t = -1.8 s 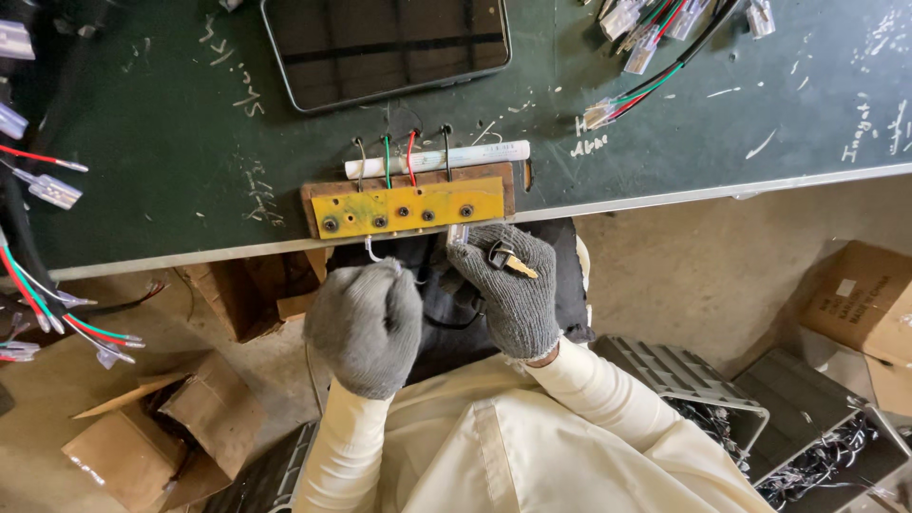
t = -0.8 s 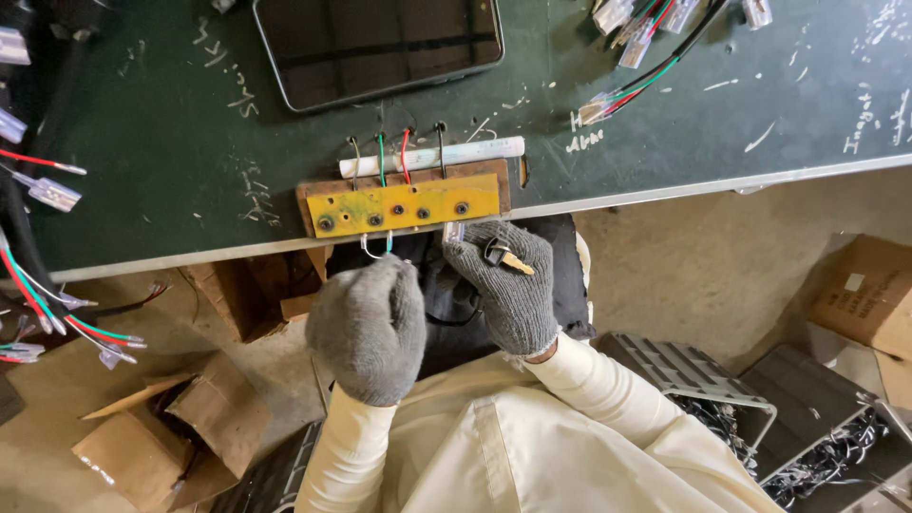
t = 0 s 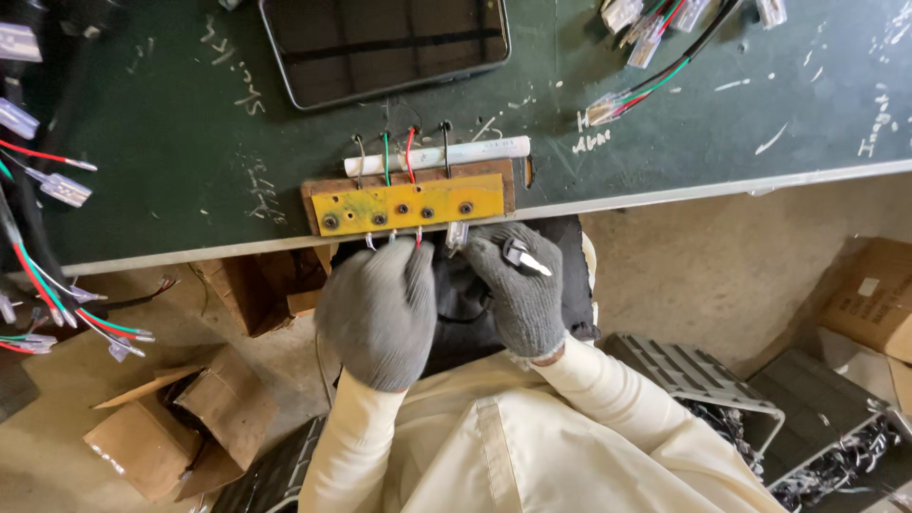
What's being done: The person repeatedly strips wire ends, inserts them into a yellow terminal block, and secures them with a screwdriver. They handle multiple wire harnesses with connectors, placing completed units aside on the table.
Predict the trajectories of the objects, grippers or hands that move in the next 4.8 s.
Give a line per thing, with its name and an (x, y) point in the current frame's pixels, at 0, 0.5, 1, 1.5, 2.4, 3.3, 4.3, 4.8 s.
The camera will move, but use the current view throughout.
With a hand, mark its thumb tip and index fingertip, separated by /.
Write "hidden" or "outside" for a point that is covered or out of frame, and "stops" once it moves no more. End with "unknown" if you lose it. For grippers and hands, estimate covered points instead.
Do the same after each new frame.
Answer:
black ignition switch with wire harness: (463, 313) (457, 315) (448, 297) (452, 297) (465, 293) (485, 275) (450, 317) (453, 315)
keys on a ring: (523, 258) (534, 286) (482, 335) (446, 328) (440, 356) hidden (445, 420) (438, 421)
left hand: (422, 245)/(406, 255) (403, 239)/(389, 244) (498, 348)/(471, 315) (445, 338)/(432, 296) (461, 375)/(431, 346) (460, 360)/(423, 360) (380, 255)/(393, 261) (396, 248)/(402, 248)
right hand: (473, 245)/(466, 242) (482, 275)/(468, 271) (481, 367)/(432, 268) (466, 345)/(441, 288) (465, 361)/(461, 336) (430, 368)/(439, 354) (453, 454)/(466, 439) (455, 454)/(458, 442)

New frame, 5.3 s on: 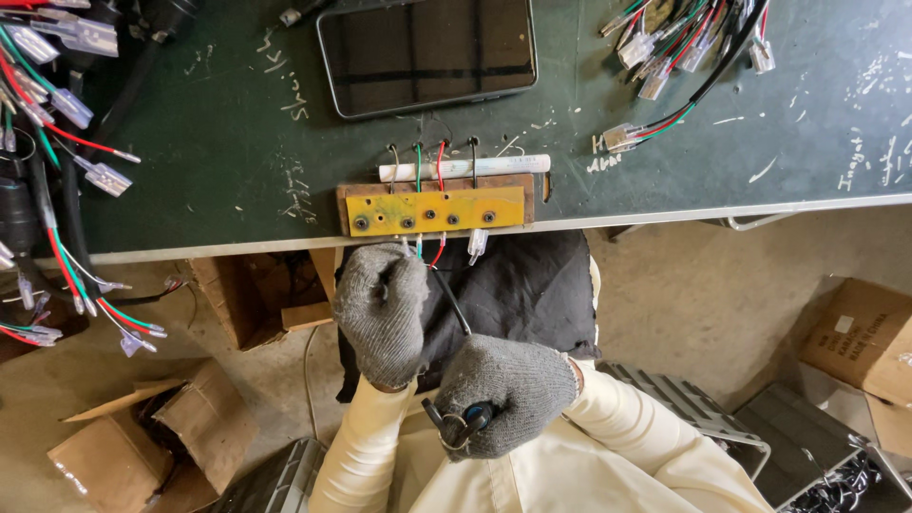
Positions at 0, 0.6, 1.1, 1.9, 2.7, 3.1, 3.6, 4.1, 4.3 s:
black ignition switch with wire harness: (465, 325) (465, 323) (463, 324) (491, 292) (494, 289) (506, 284) (503, 284) (500, 289) (467, 309)
keys on a ring: (447, 426) (445, 426) (446, 426) hidden hidden (425, 385) (427, 404) (469, 369) (468, 439)
left hand: (413, 260)/(408, 263) (403, 253)/(397, 264) (420, 253)/(408, 255) (457, 381)/(446, 351) (471, 363)/(421, 383) (412, 390)/(380, 380) (461, 362)/(449, 355) (494, 361)/(488, 312) (509, 423)/(514, 341)
right hand: (464, 459)/(464, 445) (460, 459)/(461, 443) (461, 453)/(469, 439) (443, 403)/(454, 373) (435, 394)/(440, 373) (444, 374)/(446, 360) (444, 384)/(440, 337) (446, 381)/(445, 354) (463, 421)/(440, 380)

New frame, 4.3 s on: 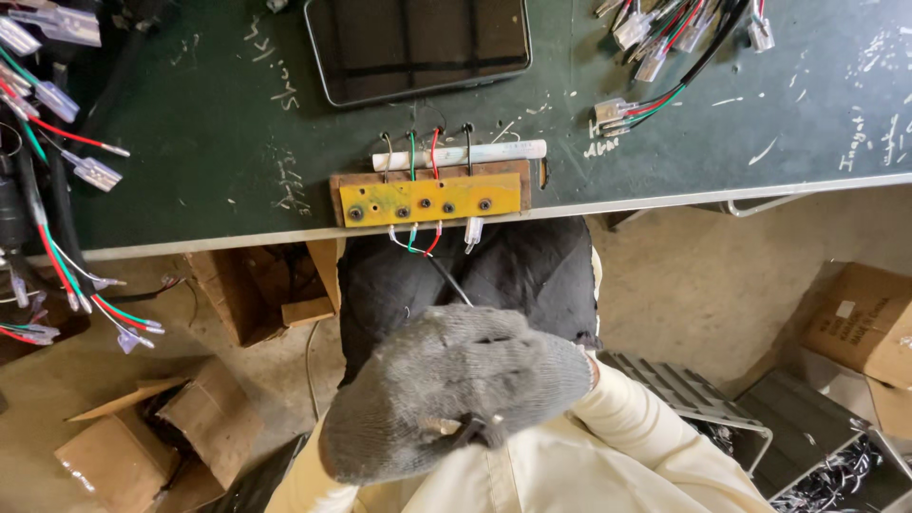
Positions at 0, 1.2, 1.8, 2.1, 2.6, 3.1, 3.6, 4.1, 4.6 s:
black ignition switch with wire harness: (465, 299) hidden hidden outside (159, 111) (444, 335) (443, 334) (445, 315) (490, 290)
keys on a ring: hidden hidden hidden hidden hidden (651, 287) (556, 286) (539, 278) (550, 276)
left hand: (508, 412)/(512, 329) (584, 259)/(588, 195) outside outside unknown
right hand: (463, 411)/(440, 371) (657, 204)/(704, 143) (605, 147)/(613, 134) (607, 148)/(615, 133) (636, 212)/(627, 165) (677, 307)/(622, 341) (486, 344)/(470, 324) (482, 309)/(478, 302) (466, 297)/(465, 275)

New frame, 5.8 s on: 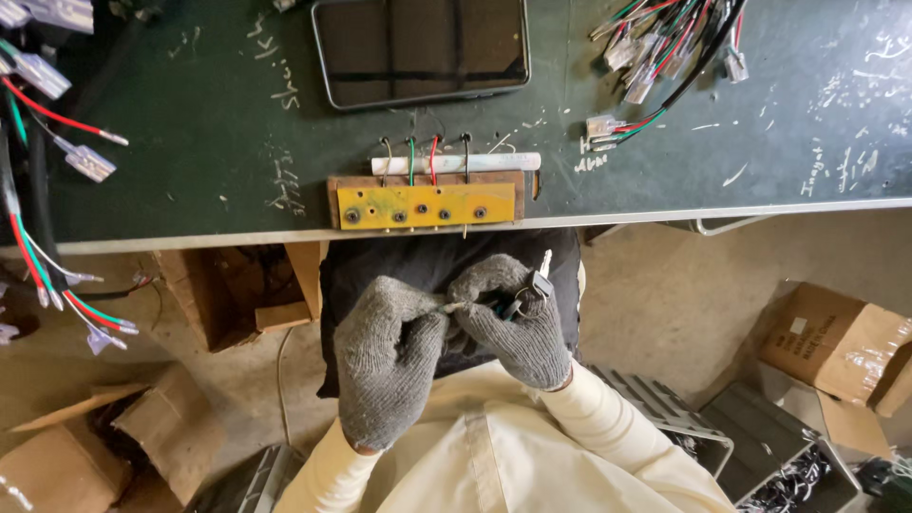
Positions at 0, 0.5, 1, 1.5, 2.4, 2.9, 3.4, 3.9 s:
keys on a ring: (536, 288) (532, 281) (527, 282) (537, 281) (527, 281) (527, 279) (528, 274) (521, 265)
left hand: (436, 309)/(430, 307) (433, 307)/(434, 303) (436, 305)/(427, 305) (437, 308)/(433, 303) (436, 303)/(431, 303) (440, 301)/(439, 299) (419, 299)/(417, 288) (444, 300)/(437, 294)
right hand: (459, 309)/(463, 293) (456, 314)/(460, 286) (451, 310)/(455, 294) (460, 302)/(466, 288) (454, 304)/(460, 292) (459, 305)/(461, 285) (487, 284)/(471, 274) (470, 266)/(464, 275)

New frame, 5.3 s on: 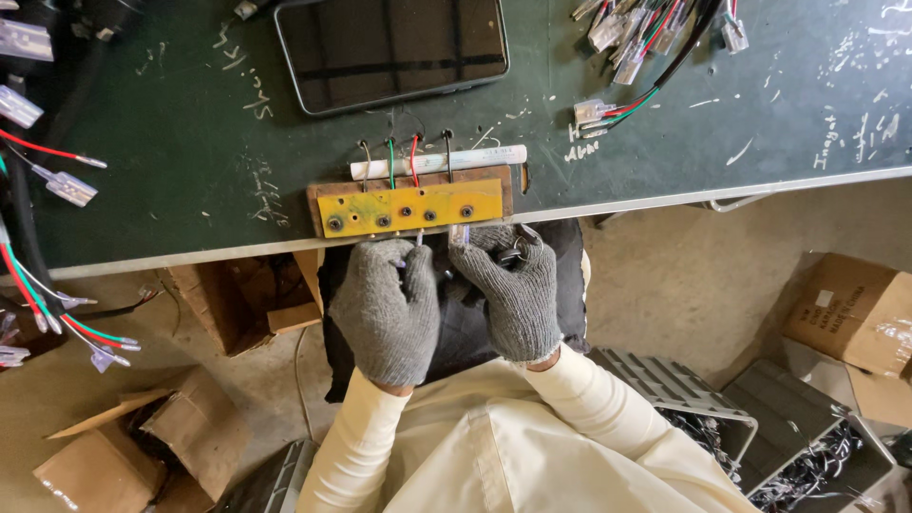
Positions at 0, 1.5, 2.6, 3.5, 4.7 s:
black ignition switch with wire harness: (463, 292) (449, 281) (455, 289) (471, 262) (473, 289)
keys on a ring: (519, 245) (517, 245) (518, 247) hidden (433, 334)
left hand: (425, 247)/(408, 252) (380, 249)/(373, 268) (403, 243)/(391, 255) (458, 313)/(419, 344) (432, 340)/(418, 331)
right hand: (458, 241)/(455, 247) (456, 242)/(452, 244) (461, 251)/(454, 244) (433, 341)/(444, 333) (436, 328)/(436, 310)

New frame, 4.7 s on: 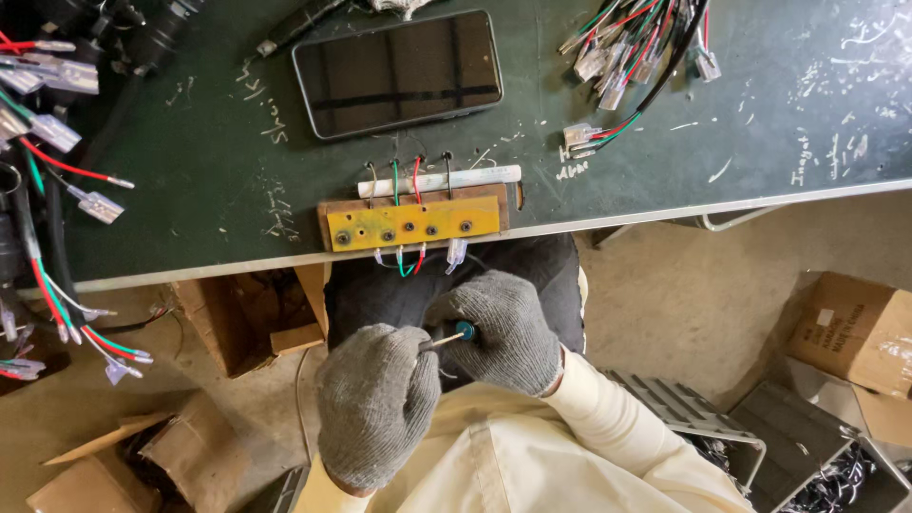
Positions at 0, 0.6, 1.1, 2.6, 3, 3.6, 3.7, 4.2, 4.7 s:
black ignition switch with wire harness: (473, 302) (470, 334) (781, 128) hidden hidden hidden hidden hidden hidden
keys on a ring: (436, 343) (471, 373) hidden hidden hidden hidden hidden hidden hidden
left hand: (434, 349)/(421, 341) (482, 436)/(428, 336) (559, 322)/(548, 300) (278, 189)/(255, 175) (275, 185)/(258, 176) (278, 185)/(250, 176) (277, 184)/(250, 179) outside outside
right hand: (438, 340)/(438, 322) (481, 383)/(479, 366) (776, 382)/(752, 189) (641, 176)/(648, 143) (643, 174)/(648, 145) (636, 175)/(638, 146) stops

